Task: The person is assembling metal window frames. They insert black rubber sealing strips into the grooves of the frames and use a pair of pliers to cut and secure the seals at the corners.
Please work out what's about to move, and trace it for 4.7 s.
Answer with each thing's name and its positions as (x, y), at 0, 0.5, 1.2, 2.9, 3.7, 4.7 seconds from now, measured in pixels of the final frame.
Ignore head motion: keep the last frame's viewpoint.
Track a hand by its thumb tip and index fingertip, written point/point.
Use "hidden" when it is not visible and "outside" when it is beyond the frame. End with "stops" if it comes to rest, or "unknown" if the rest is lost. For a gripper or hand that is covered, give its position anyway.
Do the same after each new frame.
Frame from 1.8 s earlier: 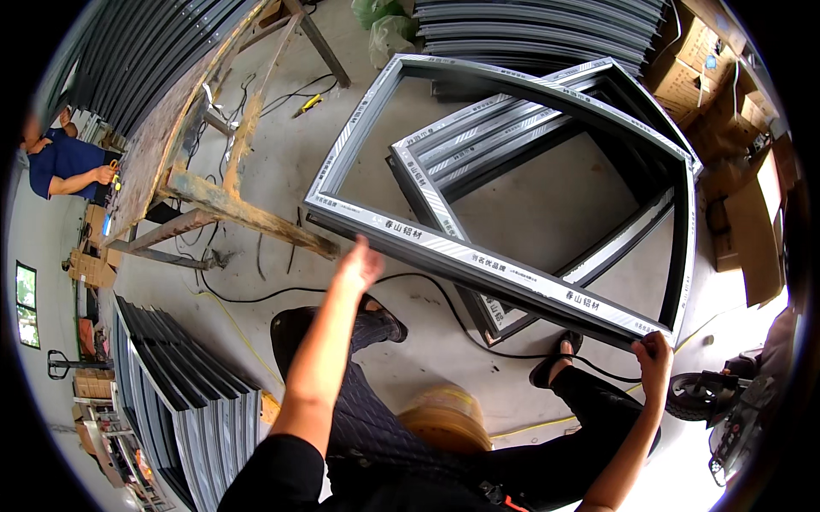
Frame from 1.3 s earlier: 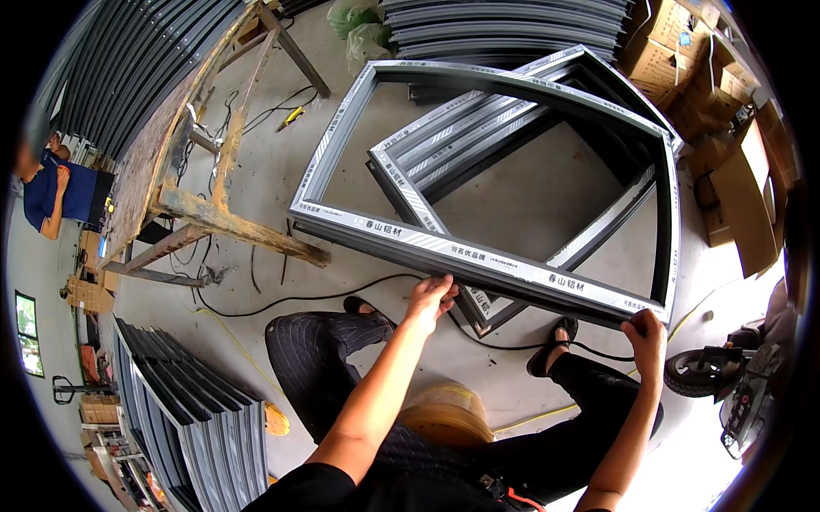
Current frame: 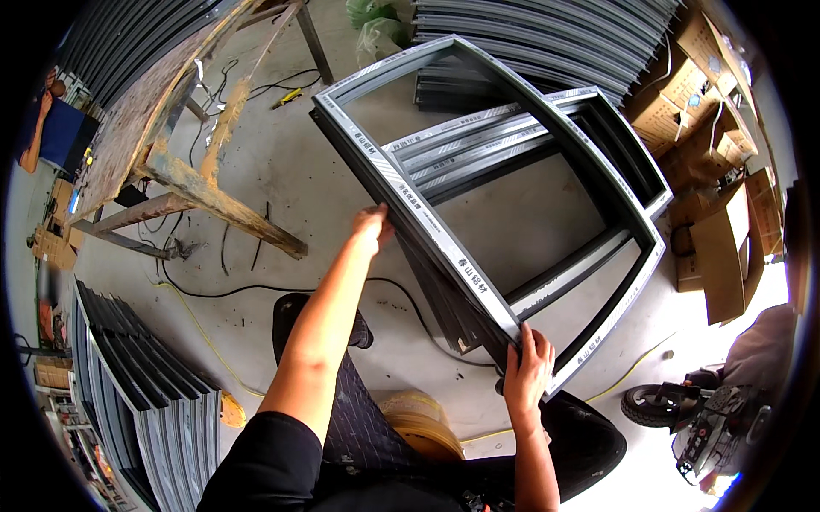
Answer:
arched metal window frame: (489, 205) (491, 208) (494, 213) (516, 220) (523, 228) (518, 231)
black rubber sealing strip: (433, 340) (440, 354) (437, 349) (453, 365) (469, 378) (487, 385)
left hand: (384, 203)/(388, 209) (397, 223)/(401, 230) (405, 236)/(408, 242) (459, 303)/(449, 305) (483, 334)/(470, 340) (496, 355)/(493, 354)
right hand: (515, 349)/(527, 327) (555, 417)/(563, 407) (545, 422)/(538, 424) (546, 406)/(542, 409) (540, 412)/(543, 408) (534, 412)/(539, 409)

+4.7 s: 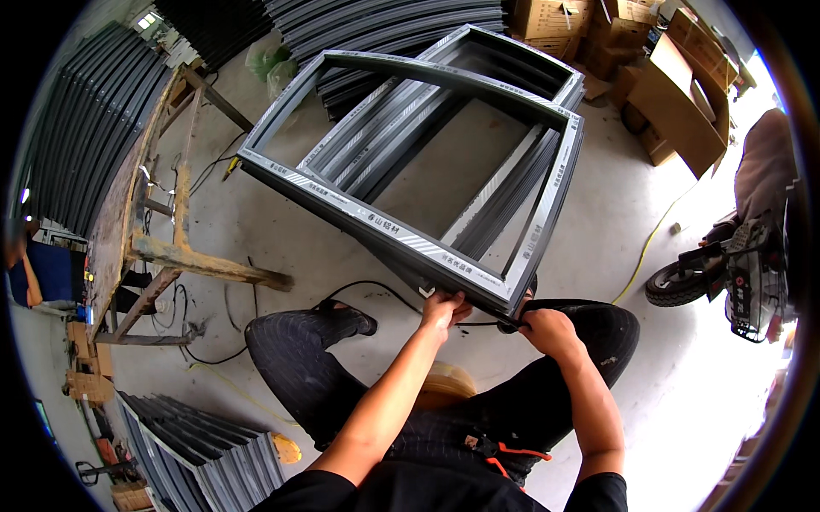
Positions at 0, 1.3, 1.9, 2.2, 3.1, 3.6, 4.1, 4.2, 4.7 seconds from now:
arched metal window frame: (423, 174) (404, 173) (407, 170) (427, 173) (445, 150) (440, 159) stops
black rubber sealing strip: (471, 324) (436, 310) (403, 302) (403, 302) (391, 323) (403, 348) (404, 337) stops
orange-handled pliers: (497, 452) (497, 452) (497, 452) (497, 452) (497, 452) (497, 452) (486, 434) (475, 407) (458, 347)
left hand: (463, 291)/(463, 292) (414, 288)/(407, 264) (348, 218)/(329, 217) (389, 222)/(351, 223) (397, 326)/(409, 331) (407, 336)/(418, 338) (410, 332)/(416, 335) (411, 333)/(417, 336) (415, 337)/(421, 340)
right hand: (522, 330)/(529, 326) (495, 314)/(497, 305) (508, 240)/(525, 239) (503, 268)/(517, 276) (452, 259)/(464, 268) (463, 399)/(467, 386) (460, 422)/(465, 395) (456, 395)/(448, 372) (435, 358)/(441, 349)

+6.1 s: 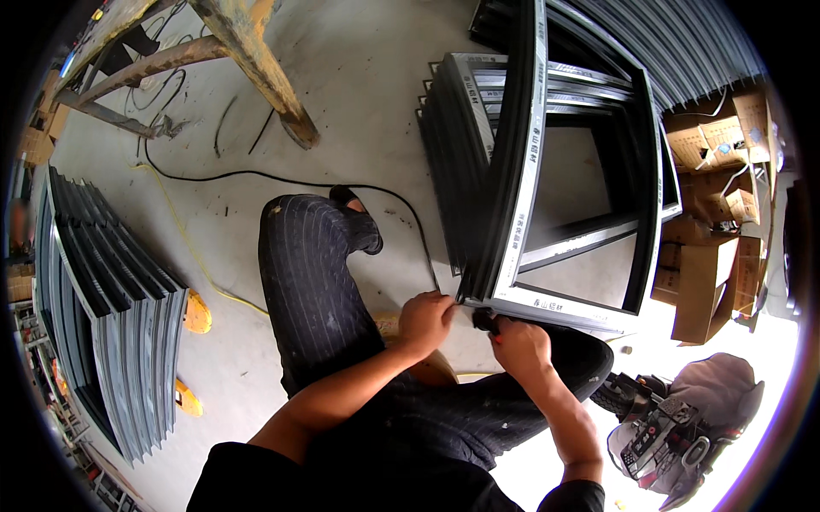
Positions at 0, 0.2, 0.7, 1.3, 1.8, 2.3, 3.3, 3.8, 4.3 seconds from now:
black rubber sealing strip: (441, 294) (442, 300) (452, 312) (454, 309) (453, 309) (453, 309) (468, 308) (484, 310) (504, 305)
orange-handled pliers: (492, 328) (511, 399) (486, 450) stops
left hand: (455, 307)/(449, 306) (449, 306)/(444, 306) (456, 302)/(456, 305) (460, 266)/(458, 275) (462, 265)/(454, 274) (458, 284)/(455, 286) (460, 296)/(453, 299) (467, 298)/(462, 300) (453, 288)/(449, 292)
right hand: (496, 338)/(505, 338) (505, 405)/(519, 397) (493, 406)/(504, 388) (452, 334)/(444, 332) (448, 331)/(435, 331) (446, 331)/(435, 331) (486, 313)/(489, 310) (538, 336)/(537, 330) (596, 308)/(604, 309)

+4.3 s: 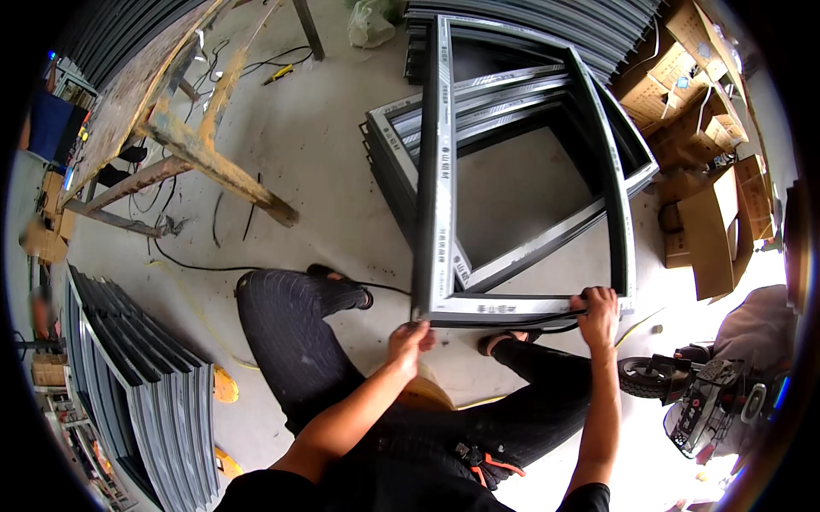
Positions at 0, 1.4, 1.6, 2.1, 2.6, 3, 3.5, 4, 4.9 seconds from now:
arched metal window frame: (520, 174) (477, 188) (479, 186) (476, 187) (488, 186) (486, 187) (491, 189) (500, 193) (513, 201)
black rubber sealing strip: (469, 325) (438, 283) (442, 292) (439, 320) (438, 331) (435, 349) (443, 342) (449, 340) (461, 354)
left hand: (423, 321)/(423, 325) (326, 197)/(332, 203) (326, 197)/(333, 204) (330, 202)/(337, 208) (341, 219)/(346, 224) (352, 228)/(357, 232) (372, 246)/(375, 251) (397, 268)/(398, 274) (441, 313)/(436, 318)
right hand: (575, 302)/(586, 300) (577, 375)/(587, 368) (561, 385)/(566, 377) (536, 389)/(536, 386) (525, 389)/(523, 384) (524, 395)/(518, 401) (519, 390)/(518, 387) (520, 385)/(519, 384) (512, 386)/(513, 383)

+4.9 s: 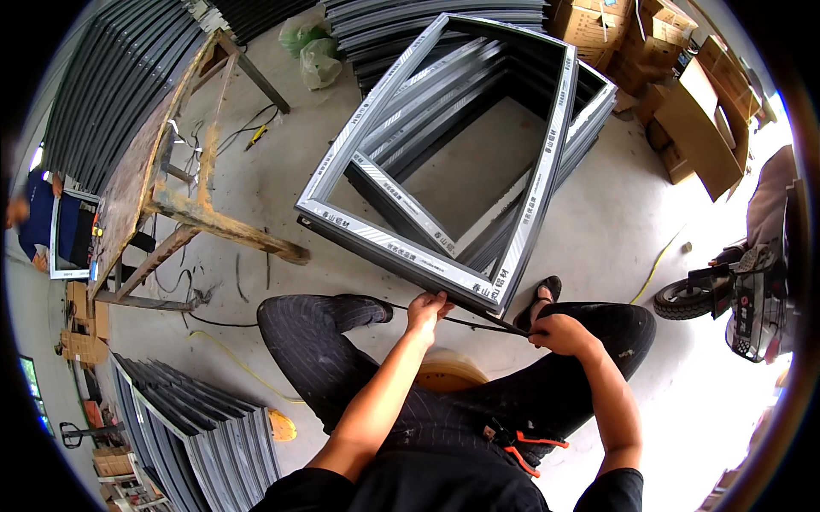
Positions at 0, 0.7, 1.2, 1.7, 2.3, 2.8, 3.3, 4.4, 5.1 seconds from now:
black rubber sealing strip: (474, 324) (457, 318) (443, 305) (474, 331) (394, 322) (394, 329) (386, 327) (378, 316) (365, 320)
orange-handled pliers: (518, 443) (518, 443) (518, 443) (518, 443) (518, 443) (499, 410) (453, 348) (416, 307) (416, 306)
left hand: (445, 291)/(442, 298) (363, 256)/(365, 256) (399, 280)/(416, 282) (361, 279)/(376, 279) (338, 245)/(356, 250) (378, 305)/(382, 309) (380, 304)/(390, 307) (390, 313)/(396, 315) (377, 314)/(379, 317)
right hand: (533, 340)/(535, 338) (535, 340)/(535, 338) (515, 242)/(521, 241) (462, 246)/(482, 251) (427, 241)/(434, 233) (487, 422)/(484, 394) (454, 323)/(434, 317) (410, 317)/(409, 304) (406, 318)/(406, 306)

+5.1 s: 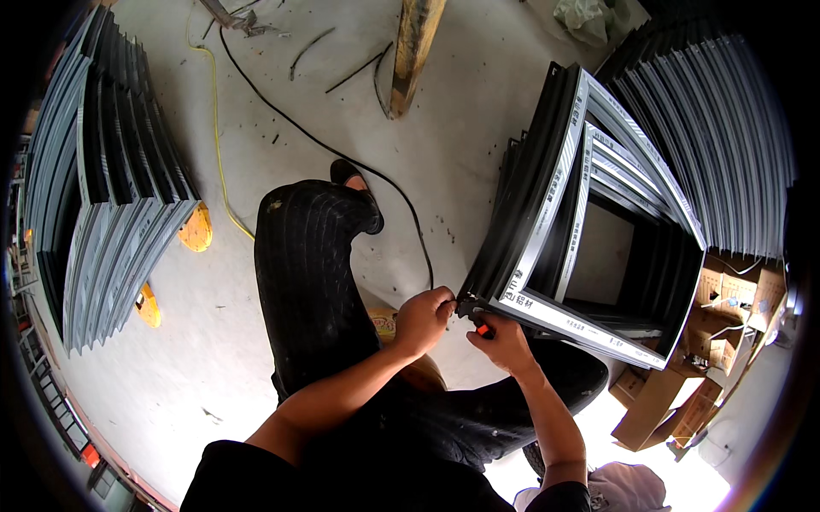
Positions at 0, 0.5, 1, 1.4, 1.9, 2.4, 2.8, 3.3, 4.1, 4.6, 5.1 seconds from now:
arched metal window frame: (594, 236) (594, 236) (594, 236) (594, 236) (601, 233) (598, 229) (599, 229) (599, 231) (599, 230) (600, 240) (582, 221)
black rubber sealing strip: (433, 289) (432, 283) (441, 284) (449, 310) (445, 299) (445, 298) (446, 299) (459, 299) (464, 295) (506, 322) (497, 307)
orange-handled pliers: (479, 325) (501, 350) (464, 456) stops
left hand: (453, 303)/(449, 304) (449, 297)/(444, 300) (454, 297)/(453, 293) (458, 292)/(454, 291) (467, 263)/(461, 269) (463, 249)/(457, 258) (463, 267)/(456, 269) (447, 280)/(449, 278) (462, 292)/(458, 293) stops
right hand: (472, 336)/(476, 319) (499, 359)/(513, 354) (467, 468)/(478, 452) (437, 334)/(451, 312) (442, 326)/(434, 326) (443, 327)/(435, 326) (441, 326)/(436, 324) (471, 321)/(477, 318) (483, 311)/(489, 309) (605, 380)/(612, 373) (619, 330)/(621, 324)

